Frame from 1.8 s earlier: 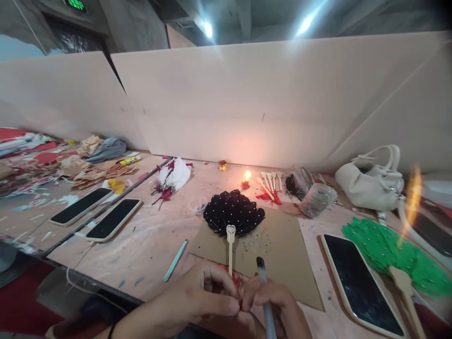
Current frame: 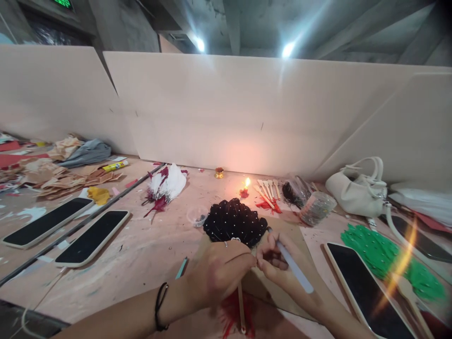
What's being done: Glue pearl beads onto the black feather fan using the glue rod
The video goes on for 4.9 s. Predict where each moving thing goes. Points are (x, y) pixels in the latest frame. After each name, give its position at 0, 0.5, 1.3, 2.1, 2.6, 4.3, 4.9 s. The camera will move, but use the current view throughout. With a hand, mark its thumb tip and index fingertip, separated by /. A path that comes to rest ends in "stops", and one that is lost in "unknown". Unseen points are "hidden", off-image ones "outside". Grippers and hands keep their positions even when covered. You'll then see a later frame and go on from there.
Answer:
translucent glue rod with blackened tip: (292, 263) (281, 261) (285, 256) (284, 255) (284, 260) (282, 256) (278, 262)

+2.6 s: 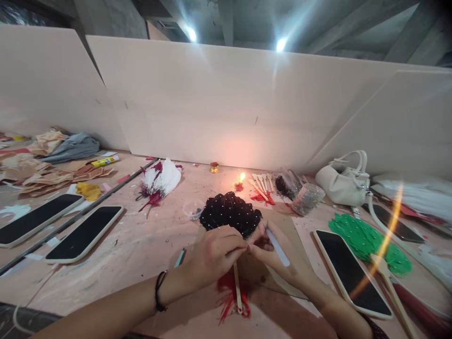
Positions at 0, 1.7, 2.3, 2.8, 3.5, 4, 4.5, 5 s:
translucent glue rod with blackened tip: (277, 247) (275, 243) (272, 248) (269, 247) (343, 185) (350, 186) (316, 181) (289, 176)
left hand: (245, 247)/(246, 253) (245, 246)/(246, 253) (243, 248)/(241, 257) (244, 247)/(241, 256) (226, 220)/(229, 230) (231, 220)/(231, 228) (228, 224)/(227, 234) (228, 223)/(227, 233)
right hand: (247, 244)/(262, 241) (247, 244)/(260, 240) (247, 243)/(260, 240) (248, 237)/(256, 236) (324, 178)/(345, 174) (325, 183)/(343, 181) unknown

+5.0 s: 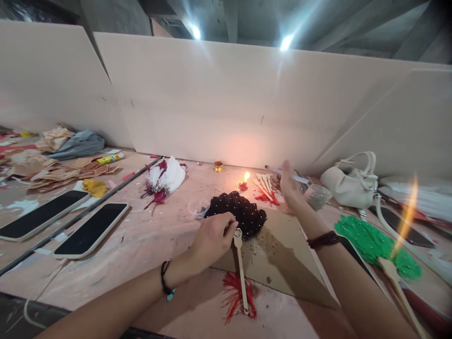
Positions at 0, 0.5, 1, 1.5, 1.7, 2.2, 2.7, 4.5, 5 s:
translucent glue rod with blackened tip: (295, 176) (276, 177) (264, 180) (260, 182) (260, 182) (305, 196) (328, 262) (318, 261) hidden
left hand: (233, 222)/(232, 232) (232, 221)/(234, 226) (236, 218)/(233, 229) (234, 217)/(233, 227) (237, 220)/(236, 227) (247, 224)/(245, 230) (265, 244)/(258, 252) (265, 251)/(266, 252) (264, 251)/(264, 255)
right hand: (272, 164)/(268, 167) (262, 171)/(262, 170) (255, 177)/(256, 175) (252, 178)/(254, 175) (252, 177)/(253, 174) (267, 191)/(279, 192) (280, 252)/(292, 250) (269, 245)/(289, 252) unknown

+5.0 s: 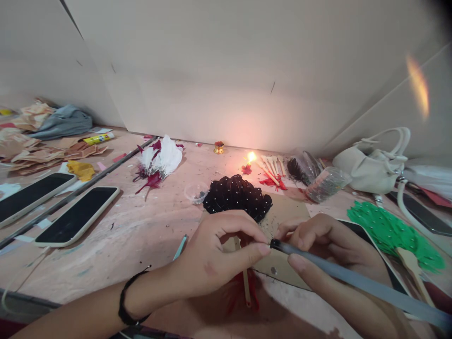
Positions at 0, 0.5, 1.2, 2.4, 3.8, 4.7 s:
translucent glue rod with blackened tip: hidden hidden (360, 272) (251, 288) stops
left hand: (273, 248)/(272, 253) (272, 244)/(271, 251) (269, 241)/(268, 250) (233, 214)/(235, 228) (232, 214)/(233, 226) (236, 211)/(235, 224)

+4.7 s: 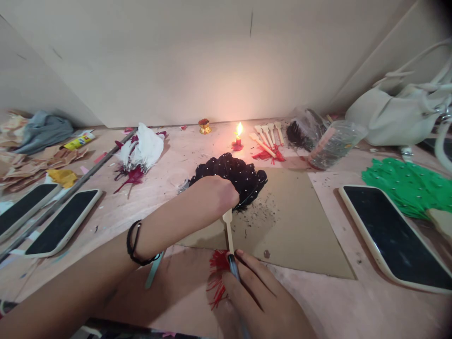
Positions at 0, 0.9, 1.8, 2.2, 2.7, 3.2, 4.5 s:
left hand: (221, 197)/(221, 211) (219, 191)/(219, 207) (210, 207)/(202, 224) (213, 210)/(215, 216) (212, 216)/(214, 220) (212, 216)/(218, 219) (217, 214)/(222, 220)

